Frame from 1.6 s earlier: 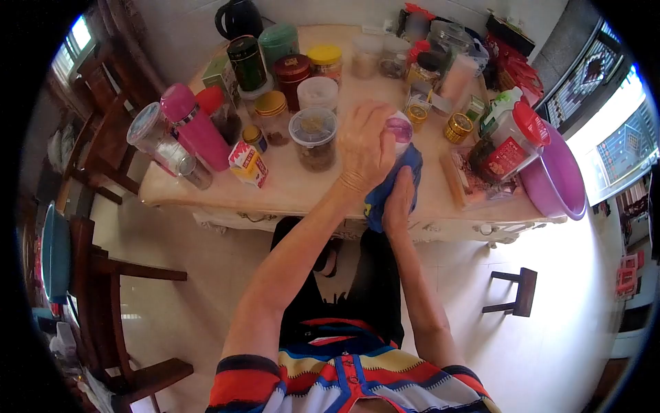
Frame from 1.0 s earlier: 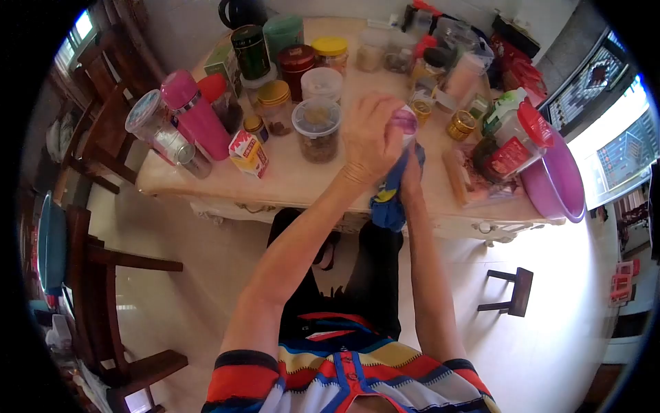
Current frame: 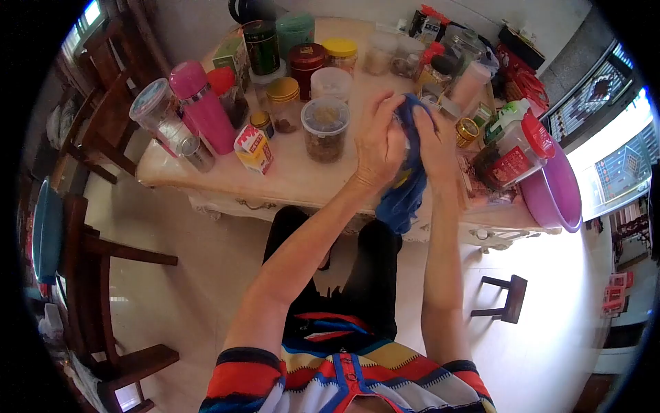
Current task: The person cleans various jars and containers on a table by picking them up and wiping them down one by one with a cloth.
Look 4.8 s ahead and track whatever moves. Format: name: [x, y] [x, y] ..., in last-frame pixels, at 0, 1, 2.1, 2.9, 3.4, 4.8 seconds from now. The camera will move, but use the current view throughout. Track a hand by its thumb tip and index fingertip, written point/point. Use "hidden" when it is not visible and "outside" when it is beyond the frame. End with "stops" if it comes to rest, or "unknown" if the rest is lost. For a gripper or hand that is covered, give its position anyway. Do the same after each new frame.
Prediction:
blue cloth with yellow patch: [406, 176] [395, 198] [396, 190] [395, 187] stops
clear jar with white and purple lid: [400, 134] [408, 139] [398, 139] [366, 157] [368, 170] [345, 175]
left hand: [392, 124]/[399, 100] [391, 123]/[400, 104] [413, 137]/[403, 110] [380, 160]/[370, 125] [373, 182]/[370, 127] [344, 169]/[330, 147]
right hand: [413, 112]/[407, 113] [426, 139]/[404, 136] [422, 123]/[399, 130] [395, 140]/[379, 135] [397, 149]/[385, 152] [388, 171]/[391, 155]

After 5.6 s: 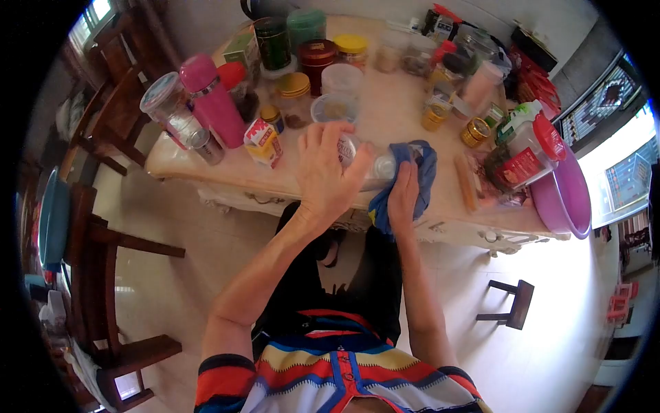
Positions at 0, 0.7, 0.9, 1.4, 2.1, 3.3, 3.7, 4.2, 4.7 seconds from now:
blue cloth with yellow patch: [404, 186] [399, 186] [404, 188] [408, 184] [407, 187] [396, 202] [401, 189] [405, 190] [408, 185]
clear jar with white and purple lid: [367, 163] [366, 155] [377, 154] [383, 144] [394, 142] [398, 156] [386, 138] [395, 141] [403, 45]
left hand: [366, 151]/[349, 130] [372, 142]/[351, 124] [389, 144]/[368, 125] [396, 132]/[376, 114] [410, 130]/[397, 107] [414, 152]/[407, 124] [403, 123]/[386, 103] [395, 168]/[399, 99] [413, 82]/[396, 29]
right hand: [405, 161]/[405, 151] [398, 143]/[387, 143] [414, 152]/[401, 150] [406, 160]/[406, 139] [411, 159]/[410, 148] [422, 135]/[404, 149] [412, 142]/[401, 149] [419, 140]/[411, 154] [420, 135]/[414, 152]

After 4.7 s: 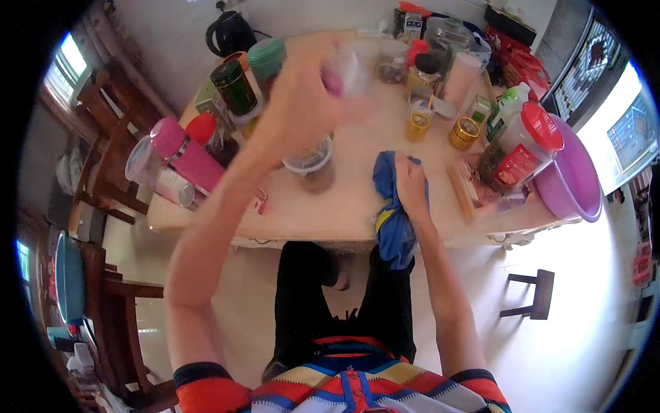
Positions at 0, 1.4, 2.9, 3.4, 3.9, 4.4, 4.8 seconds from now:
blue cloth with yellow patch: [397, 209] [403, 185] [402, 201] [401, 210] [395, 214] [390, 218] [376, 218]
clear jar with white and purple lid: [342, 74] hidden [313, 43] stops
translucent plastic container with frosted lid: [366, 60] [366, 60] [384, 111] [365, 179] [370, 181] [367, 170] [354, 175]
left hand: [369, 111]/[340, 52] [327, 41]/[306, 26] [394, 131]/[393, 75] [376, 201]/[359, 147] [342, 163]/[346, 149] [336, 166]/[347, 154] [334, 168]/[351, 159]
right hand: [401, 153]/[399, 172] [386, 162]/[388, 175] [398, 157]/[394, 169] [407, 153]/[398, 164] [408, 157]/[403, 157] [390, 162]/[387, 145] [346, 154]/[353, 142]

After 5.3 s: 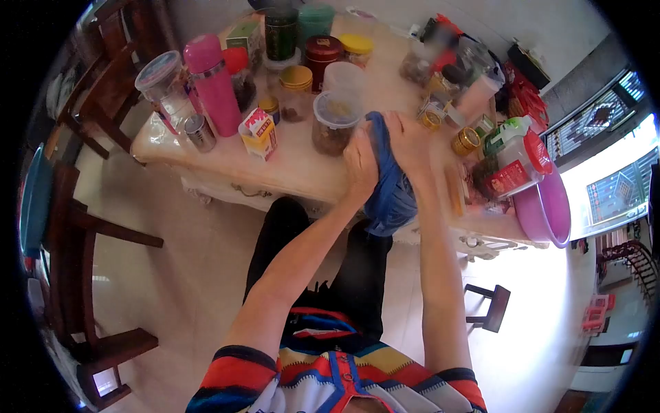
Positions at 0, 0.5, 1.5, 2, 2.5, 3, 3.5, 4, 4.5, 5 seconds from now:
blue cloth with yellow patch: [390, 184] [393, 167] [391, 189] [397, 188] [389, 173] [396, 164] [400, 178] [401, 179] [401, 182] [396, 171]
translucent plastic container with frosted lid: [375, 147] [378, 145] [390, 147] [390, 149] [381, 145] [383, 144] [384, 142] [389, 148] [394, 144] [387, 138]
left hand: [360, 131]/[372, 124] [361, 130]/[375, 123] [361, 134]/[371, 125] [363, 134]/[370, 125] [368, 135]/[370, 129] [363, 133]/[371, 125] [361, 133]/[368, 126] [382, 153]/[369, 135] [376, 137]/[379, 124] [381, 139]/[379, 122]
right hand: [387, 121]/[388, 116] [396, 151]/[403, 133] [422, 132]/[404, 127] [411, 160]/[402, 149] [375, 120]/[377, 129] [417, 127]/[399, 122] [392, 157]/[398, 147] [419, 136]/[408, 131] [408, 160]/[405, 151] [417, 135]/[406, 129]

